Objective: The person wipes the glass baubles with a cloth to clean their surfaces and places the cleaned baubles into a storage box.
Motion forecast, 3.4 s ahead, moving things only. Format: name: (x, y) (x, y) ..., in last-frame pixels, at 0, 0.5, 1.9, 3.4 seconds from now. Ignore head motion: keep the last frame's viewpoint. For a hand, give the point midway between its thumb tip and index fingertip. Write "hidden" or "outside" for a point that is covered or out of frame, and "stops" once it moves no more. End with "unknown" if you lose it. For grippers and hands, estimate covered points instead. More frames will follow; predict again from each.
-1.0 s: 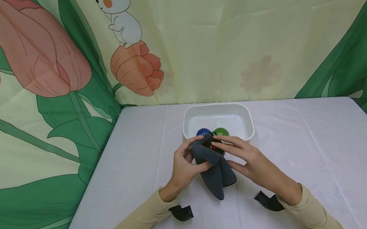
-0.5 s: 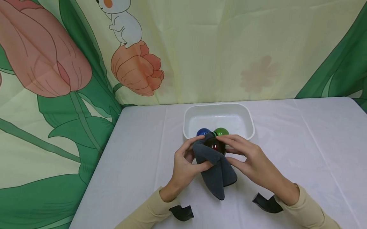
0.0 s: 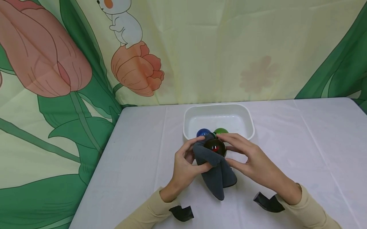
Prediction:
red glass bauble: (216, 149) (219, 148) (235, 133) (232, 130)
dark gray cloth with green trim: (215, 170) (217, 170) (223, 158) (205, 170)
left hand: (210, 150) (212, 150) (218, 154) (189, 171)
right hand: (223, 150) (225, 153) (242, 133) (232, 129)

